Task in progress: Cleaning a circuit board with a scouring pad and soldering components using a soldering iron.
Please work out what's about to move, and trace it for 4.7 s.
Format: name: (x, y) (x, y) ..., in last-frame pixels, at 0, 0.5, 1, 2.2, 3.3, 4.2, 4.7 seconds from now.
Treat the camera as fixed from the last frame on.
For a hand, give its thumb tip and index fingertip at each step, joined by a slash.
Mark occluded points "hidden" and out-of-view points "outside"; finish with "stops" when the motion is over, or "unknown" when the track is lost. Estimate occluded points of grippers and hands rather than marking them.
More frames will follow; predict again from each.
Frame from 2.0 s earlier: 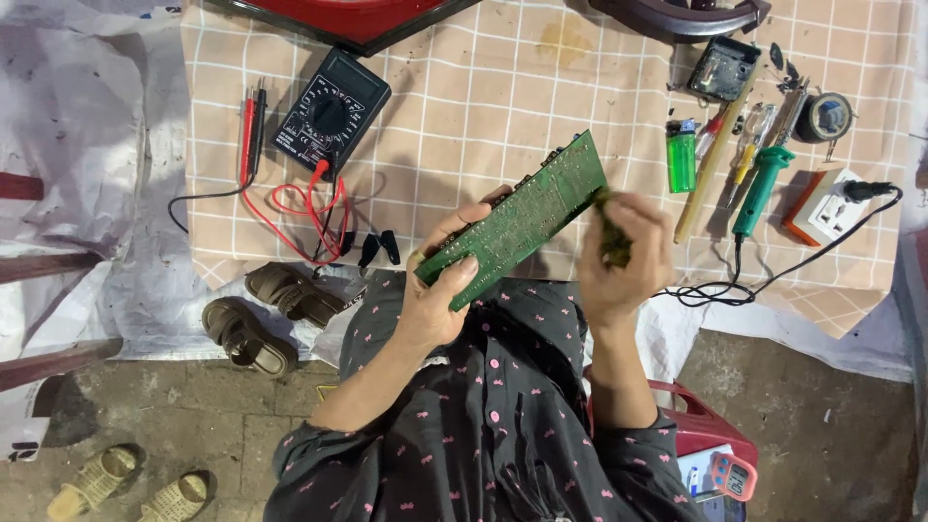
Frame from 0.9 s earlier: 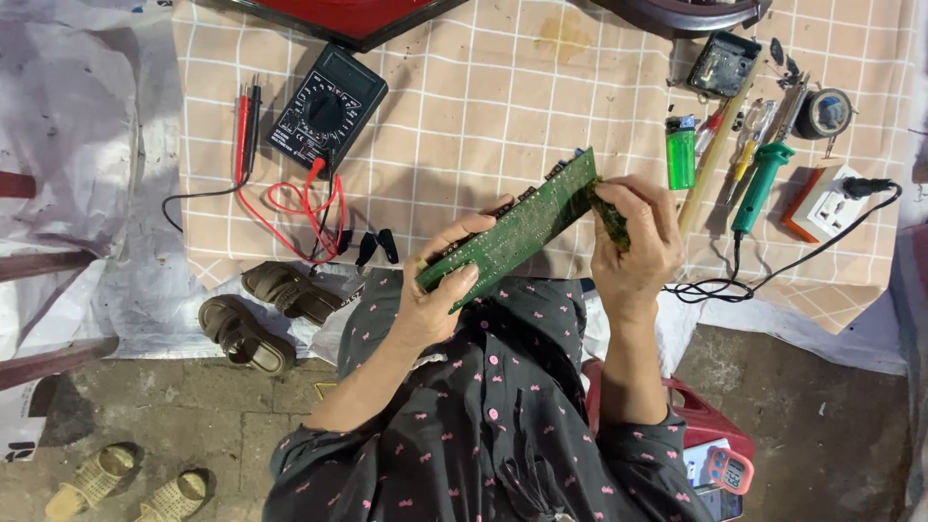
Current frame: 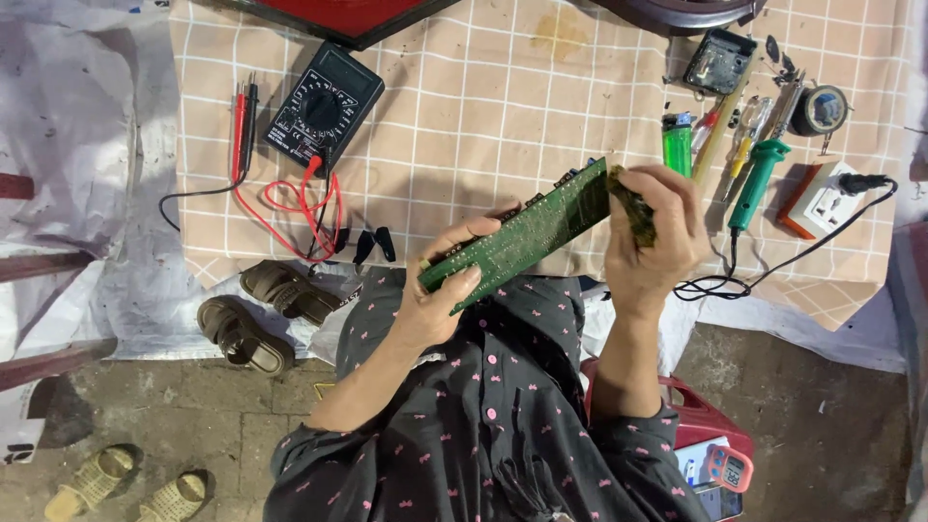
dark scouring pad: (634, 207) (631, 217) (628, 230) (587, 225) (658, 245) (636, 236) (636, 241)
left hand: (486, 265)/(497, 218) (471, 264)/(480, 216) (473, 258)/(482, 210) (498, 268)/(512, 228) (465, 252)/(475, 200) (477, 259)/(483, 207) (466, 254)/(478, 201)
right hand: (615, 182)/(618, 177) (615, 191)/(618, 186) (613, 206)/(613, 202) (577, 211)/(583, 200) (668, 231)/(676, 216) (636, 241)/(657, 228) (623, 230)/(634, 197)

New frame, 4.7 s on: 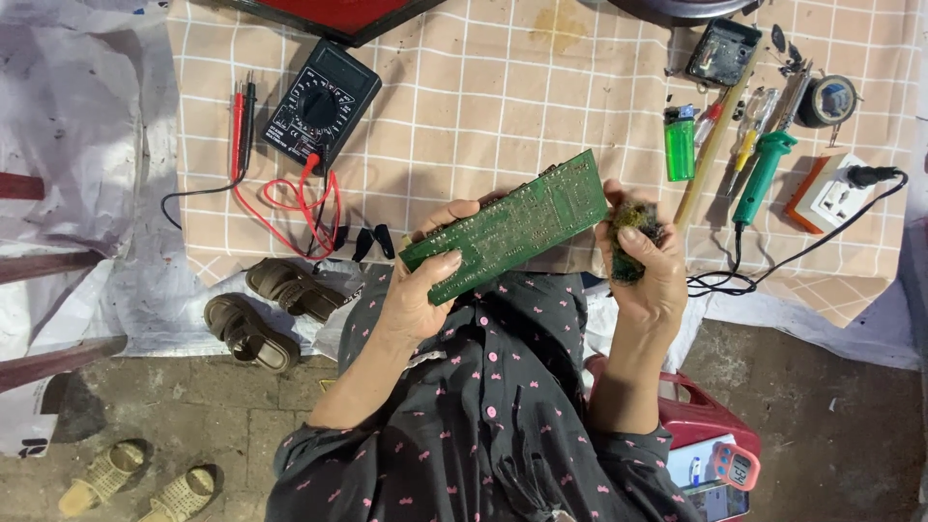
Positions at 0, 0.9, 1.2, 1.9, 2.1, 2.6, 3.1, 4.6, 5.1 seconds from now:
green and brown circuit board: (509, 226) (511, 236) (517, 241) (509, 227) (511, 215) (517, 221) (523, 227) (511, 201) (506, 202)
dark scouring pad: (635, 238) (635, 216) (641, 212) (654, 227) (607, 248) (590, 244) (633, 223) (546, 262) (583, 254)
left hand: (461, 253)/(472, 198) (467, 267)/(478, 221) (477, 270)/(488, 221) (466, 254)/(476, 206) (476, 256)/(481, 207) (488, 264)/(492, 220) (477, 269)/(482, 226) (479, 252)/(478, 205) (473, 250)/(473, 202)
right hand: (621, 226)/(633, 193) (598, 197)/(619, 194) (601, 193)/(619, 188) (629, 198)/(645, 193) (609, 222)/(613, 230) (594, 205)/(608, 218) (652, 182)/(666, 195) (531, 250)/(531, 240) (565, 236)/(570, 230)

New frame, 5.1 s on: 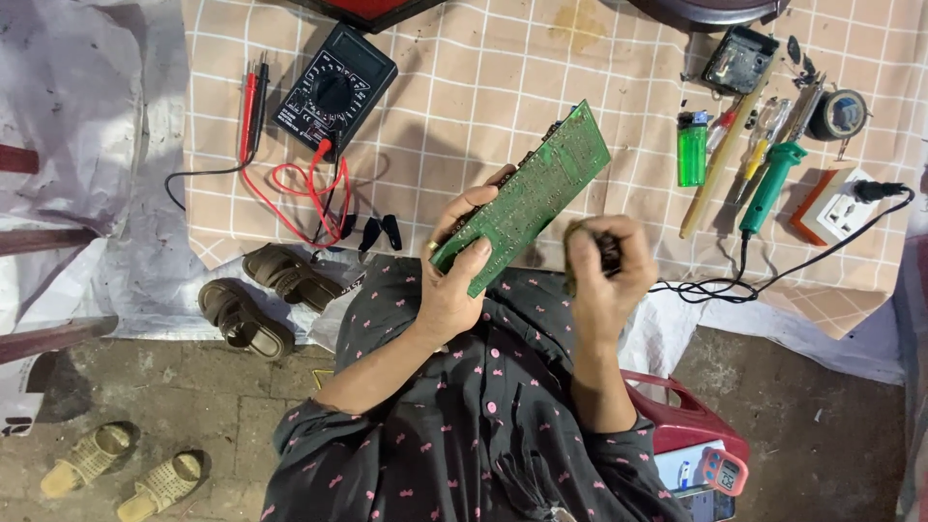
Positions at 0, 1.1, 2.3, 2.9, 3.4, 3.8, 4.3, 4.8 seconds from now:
green and brown circuit board: (525, 197) (516, 193) (542, 232) (531, 222) (531, 194) (541, 194) stops
dark scouring pad: (596, 254) (610, 250) (667, 191) (649, 204) (620, 236) (559, 255) (559, 252) (546, 252)
left hand: (488, 244)/(490, 195) (485, 229)/(482, 178) (507, 264)/(514, 219) (498, 257)/(505, 208) (450, 218)/(504, 176) (462, 218)/(514, 171) (471, 217)/(520, 177) (472, 233)/(524, 184)
right hand: (578, 235)/(584, 229) (616, 222)/(623, 225) (634, 166)/(653, 158) (615, 185)/(628, 178) (594, 224)/(610, 207) (542, 237)/(536, 229) (543, 230)/(541, 224) (540, 235)/(530, 226)

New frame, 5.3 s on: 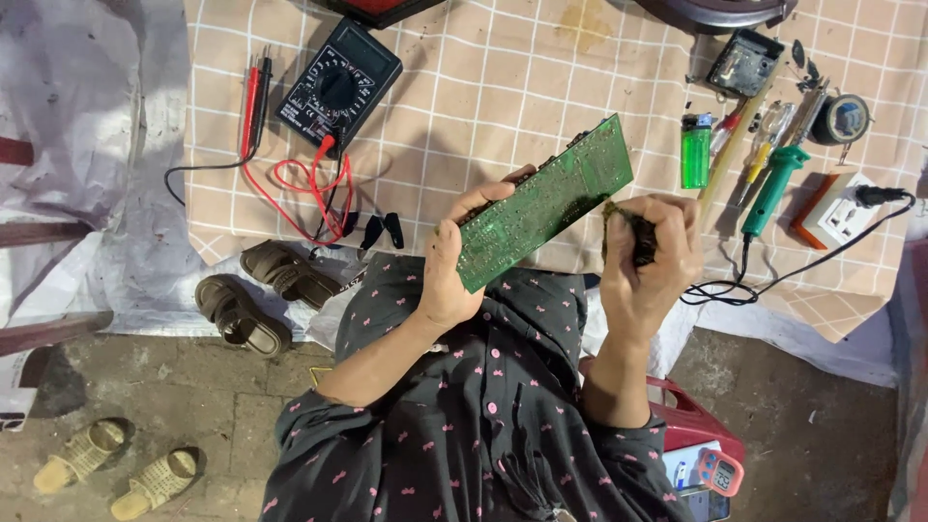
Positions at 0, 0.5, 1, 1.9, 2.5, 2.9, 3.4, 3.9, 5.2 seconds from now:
green and brown circuit board: (538, 204) (542, 211) (546, 196) (606, 136) (600, 125) (597, 128) (577, 97) (538, 94) (536, 107)
dark scouring pad: (632, 236) (615, 225) (594, 253) (624, 181) (612, 164) (617, 163) (656, 160) (653, 119) (648, 142)
left hand: (448, 226)/(509, 192) (486, 237)/(522, 200) (465, 214)/(516, 184) (549, 168)/(557, 132) (538, 200)/(591, 187) (548, 188)/(550, 132) (535, 160)/(531, 110) (522, 147)/(511, 106) (511, 154)/(501, 112)
right hand: (621, 215)/(622, 214) (603, 203)/(604, 201) (604, 226)/(606, 222) (650, 157)/(646, 153) (625, 150)/(625, 155) (627, 146)/(623, 153) (660, 141)/(668, 141) (622, 115)/(633, 102) (645, 122)/(666, 99)

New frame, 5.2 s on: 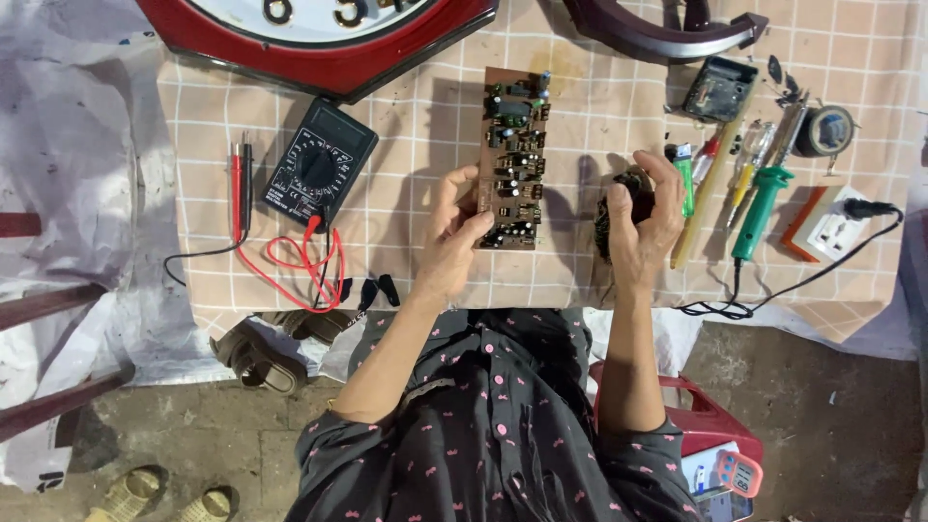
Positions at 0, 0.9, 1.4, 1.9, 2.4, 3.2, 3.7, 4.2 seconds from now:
dark scouring pad: (621, 212) (645, 195) stops
green-handled soldering iron: (771, 181) (771, 181) (781, 180) (711, 223) (727, 235) (656, 204) (661, 231) (655, 203)
left hand: (492, 217)/(478, 174) (493, 215)/(470, 174) (501, 209)/(475, 168) (502, 207)/(475, 155) (619, 228)/(610, 169) (586, 173)/(592, 173) (553, 238)/(555, 221) (457, 153)/(437, 107)
right hand: (618, 183)/(637, 156) (741, 220)/(741, 207) (773, 224)/(788, 208) (760, 259)/(755, 236) (765, 279)/(763, 254) (709, 278)/(677, 295) (679, 223)/(649, 216) (654, 196)/(632, 189)

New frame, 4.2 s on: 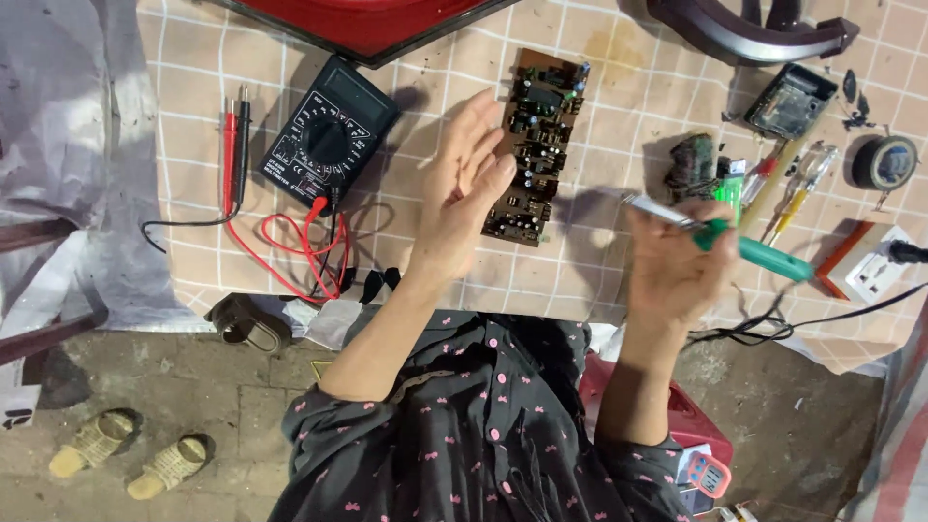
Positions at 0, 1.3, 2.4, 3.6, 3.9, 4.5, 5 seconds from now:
green and brown circuit board: (535, 146) (535, 146) (535, 146) (535, 146) (636, 182) (640, 188) (639, 190)
green-handled soldering iron: (715, 236) (751, 258) (755, 258) (754, 256) (753, 256) (744, 253) (740, 250)
black digital multimeter: (328, 133) (328, 133) (344, 139) (361, 146) stops
pair of red and black test probes: (235, 154) (235, 154) (259, 89) (281, 117) stops
left hand: (511, 161)/(487, 95) (531, 227)/(537, 188) (267, 129)/(239, 103) (614, 173)/(585, 122) (602, 184)/(594, 130) (582, 209)/(581, 152) (588, 219)/(575, 156)
right hand: (724, 236)/(698, 222) (772, 256)/(750, 226) (770, 255)/(749, 233) (777, 255)/(741, 237) (774, 256)/(739, 241) (771, 255)/(739, 235) (764, 253)/(733, 232)

